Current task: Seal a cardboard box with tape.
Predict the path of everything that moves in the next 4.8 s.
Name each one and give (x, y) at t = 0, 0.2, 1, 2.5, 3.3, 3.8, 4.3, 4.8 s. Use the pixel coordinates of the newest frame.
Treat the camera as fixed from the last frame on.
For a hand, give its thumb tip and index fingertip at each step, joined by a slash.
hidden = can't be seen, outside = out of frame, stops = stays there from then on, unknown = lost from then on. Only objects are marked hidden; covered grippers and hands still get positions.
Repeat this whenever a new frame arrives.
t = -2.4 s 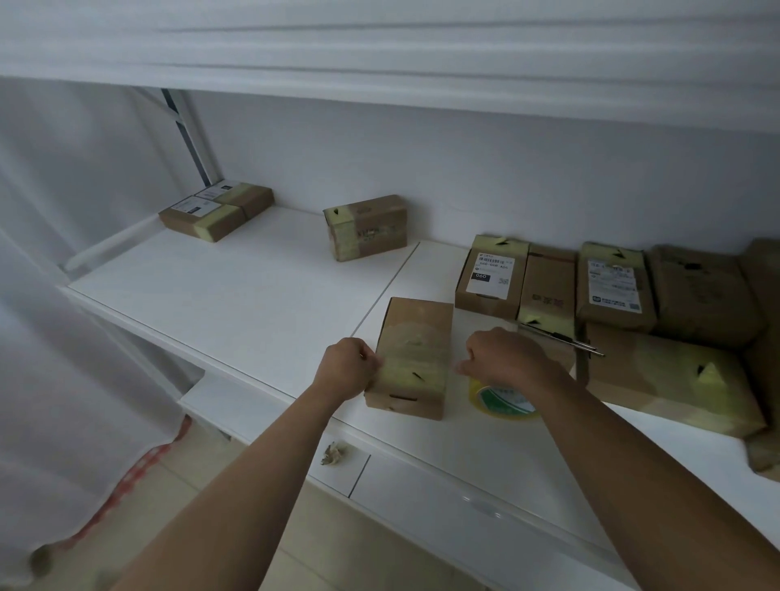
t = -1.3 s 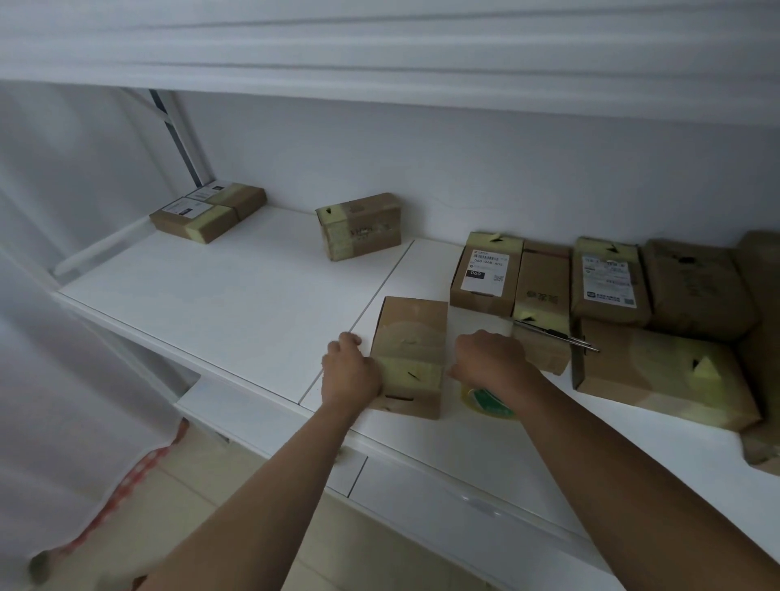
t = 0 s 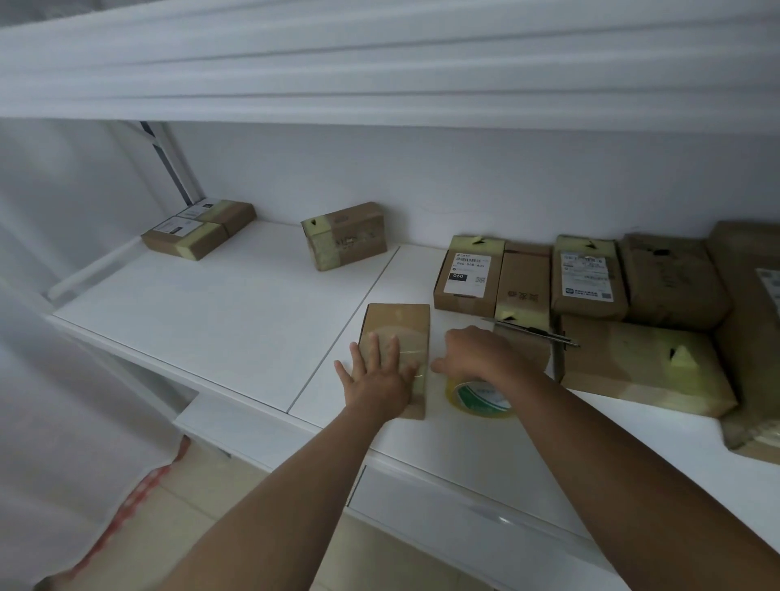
small brown cardboard box: (394, 357) (395, 358) (365, 333) (323, 339) (299, 345) (304, 352) (317, 352) (313, 350)
yellow tape roll: (481, 389) (486, 387) (434, 363) (381, 348) (324, 336) (302, 350) (329, 348) (345, 347)
left hand: (412, 363)/(391, 336) (411, 362)/(393, 336) (393, 380)/(367, 325) (339, 377)/(335, 322) (310, 379)/(300, 320) (293, 381)/(287, 345) (307, 386)/(296, 347) (323, 384)/(308, 330)
right hand: (432, 359)/(449, 353) (448, 355)/(466, 362) (423, 330)/(430, 332) (372, 364)/(386, 337) (333, 344)/(346, 323) (314, 356)/(326, 337) (341, 353)/(356, 342) (340, 357)/(352, 354)

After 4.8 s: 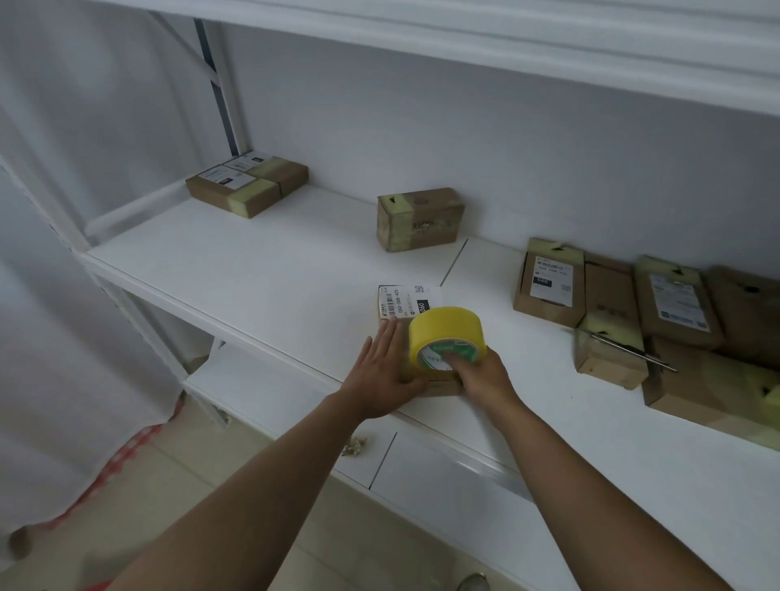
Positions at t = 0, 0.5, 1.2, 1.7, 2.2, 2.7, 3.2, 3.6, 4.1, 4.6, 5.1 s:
small brown cardboard box: (414, 339) (415, 339) (416, 338) (417, 339) (419, 339) (420, 340) (422, 336) (419, 337) (409, 319) (380, 310) (405, 324)
yellow tape roll: (446, 340) (462, 337) (472, 337) (482, 341) (503, 351) (502, 353) (496, 355) (492, 355) (465, 320) (450, 306) (426, 306)
left hand: (428, 376)/(405, 316) (434, 381)/(400, 321) (436, 377)/(390, 312) (435, 377)/(391, 312) (436, 377)/(393, 312) (435, 376)/(396, 314) (452, 384)/(423, 319) (451, 400)/(448, 328) (454, 371)/(433, 327) (417, 356)/(391, 306) (446, 347)/(419, 303)
right hand: (443, 350)/(450, 347) (472, 348)/(473, 345) (478, 352)/(478, 358) (486, 351)/(488, 349) (514, 357)/(516, 363) (515, 358)/(517, 364) (514, 360)/(521, 366) (513, 358)/(518, 361) (491, 317)/(487, 292) (427, 327)/(424, 327) (430, 321)/(430, 326)

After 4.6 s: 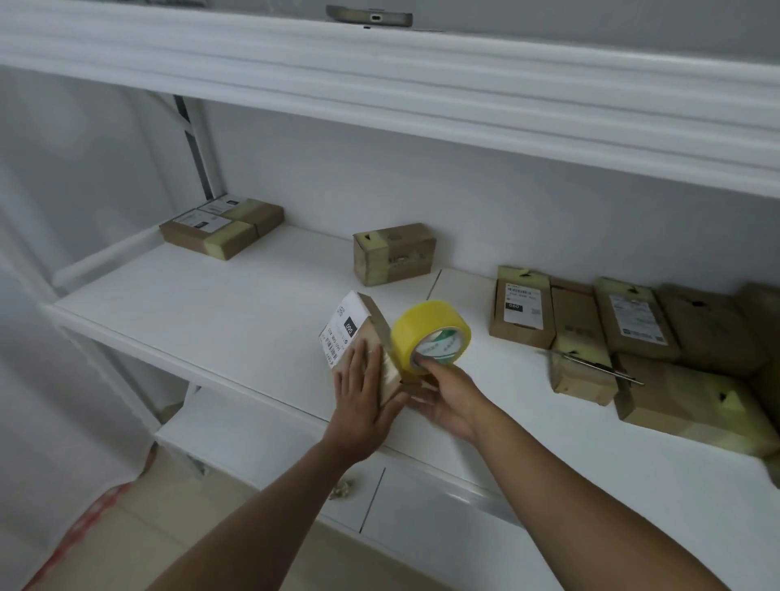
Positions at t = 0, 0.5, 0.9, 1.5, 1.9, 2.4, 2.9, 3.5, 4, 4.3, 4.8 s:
small brown cardboard box: (363, 346) (388, 358) (382, 359) (387, 357) (382, 360) (387, 359) (385, 359) (383, 360) (375, 361) (375, 359) (368, 361)
yellow tape roll: (430, 338) (407, 339) (402, 339) (439, 338) (430, 340) (440, 339) (437, 336) (445, 341) (428, 345) (429, 327) (420, 356)
left hand: (401, 389)/(374, 341) (429, 378)/(400, 336) (415, 377)/(401, 343) (414, 380)/(397, 330) (424, 390)/(395, 320) (431, 390)/(400, 318) (425, 389)/(399, 320) (434, 384)/(407, 325) (409, 387)/(385, 330) (408, 389)/(379, 321) (395, 388)/(376, 338)
right hand: (410, 360)/(406, 360) (412, 353)/(412, 359) (397, 353)/(396, 354) (414, 359)/(412, 353) (410, 358)/(410, 349) (428, 352)/(434, 348) (445, 345)/(447, 348) (419, 361)/(418, 352) (413, 361)/(415, 354) (426, 340)/(425, 345) (405, 370)/(407, 368)

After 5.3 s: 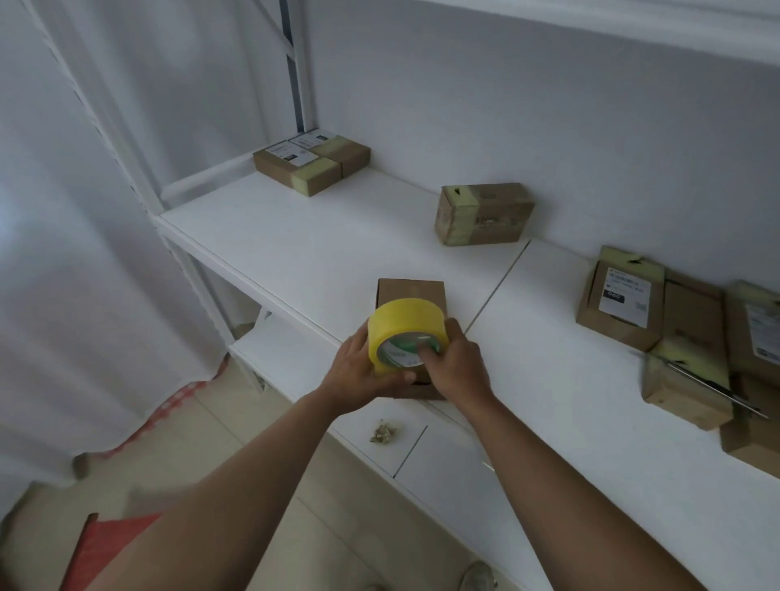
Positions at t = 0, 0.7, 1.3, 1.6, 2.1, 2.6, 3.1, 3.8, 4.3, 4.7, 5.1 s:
small brown cardboard box: (411, 336) (421, 338) (423, 339) (425, 340) (425, 339) (427, 340) (426, 340) (426, 340) (427, 337) (440, 336) (440, 335)
yellow tape roll: (407, 335) (444, 334) (461, 340) (485, 344) (487, 346) (511, 359) (509, 357) (511, 361) (512, 360) (525, 369) (557, 384)
left hand: (416, 370)/(400, 321) (416, 378)/(401, 328) (440, 380)/(404, 317) (442, 382)/(404, 319) (446, 380)/(407, 318) (445, 380)/(408, 319) (446, 380)/(407, 320) (445, 379)/(417, 318) (459, 343)/(431, 305) (473, 332)/(454, 308) (493, 348)/(458, 302)
right hand: (419, 338)/(437, 321) (464, 348)/(467, 338) (448, 354)/(457, 346) (482, 355)/(488, 343) (474, 357)/(474, 358) (509, 365)/(510, 360) (512, 366)/(514, 362) (515, 372)/(521, 366) (515, 372)/(520, 367) (512, 385)/(529, 380) (552, 399)/(570, 392)

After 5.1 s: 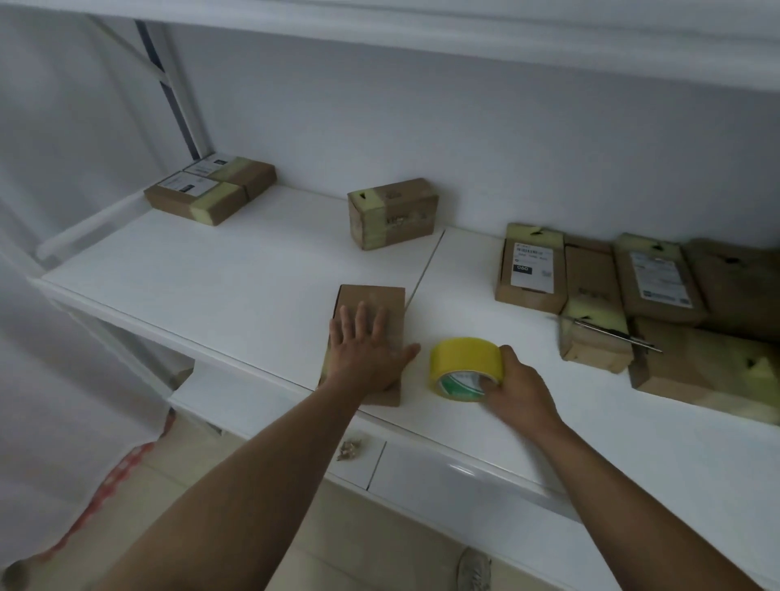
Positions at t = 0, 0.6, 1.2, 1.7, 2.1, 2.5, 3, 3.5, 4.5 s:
yellow tape roll: (466, 368) (474, 380) (509, 384) stops
slim metal utility knife: (615, 335) (615, 335) (615, 335) (615, 335) (586, 325) (589, 323) (441, 275) (447, 300) (426, 331)
left hand: (417, 343)/(379, 306) (401, 336)/(379, 307) (413, 339)/(382, 307) (437, 355)/(382, 306) (437, 357)/(382, 306) (437, 356)/(380, 306) (385, 336)/(380, 312) (367, 333)/(363, 309) (358, 359)/(364, 315)
right hand: (480, 378)/(496, 368) (476, 379)/(487, 369) (510, 383)/(521, 352) (517, 408)/(531, 350) (598, 343)/(601, 336) (596, 346)/(606, 336) (445, 275)/(426, 273) (436, 304)/(438, 308) (412, 321)/(423, 328)

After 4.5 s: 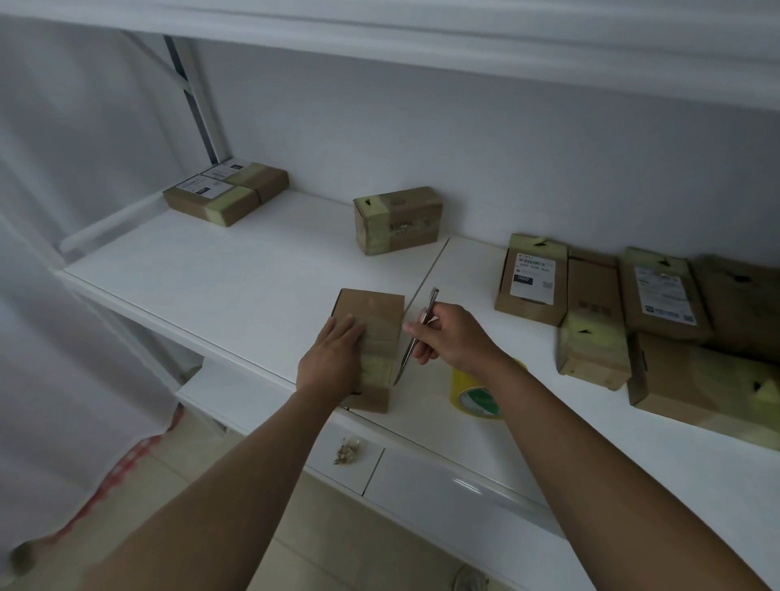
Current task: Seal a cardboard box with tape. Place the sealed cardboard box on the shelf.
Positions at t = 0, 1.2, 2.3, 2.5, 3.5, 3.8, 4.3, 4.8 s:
small brown cardboard box: (363, 349) (360, 348) (359, 347) (359, 347) (326, 337) (329, 336) (359, 319) (314, 323)
slim metal utility knife: (417, 335) (498, 351) (561, 349) (556, 361) (563, 414) stops
left hand: (353, 361)/(361, 318) (400, 370)/(362, 320) (399, 368)/(360, 319) (398, 364)/(361, 319) (336, 325)/(336, 326) (311, 324)/(339, 338) (335, 307)/(342, 337) (322, 343)/(291, 339)
right hand: (405, 325)/(416, 333) (471, 354)/(495, 355) (535, 347)/(539, 331) (559, 387)/(539, 373) (390, 345)/(392, 343) (311, 341)/(350, 335) (380, 344)/(384, 339) (326, 346)/(349, 322)

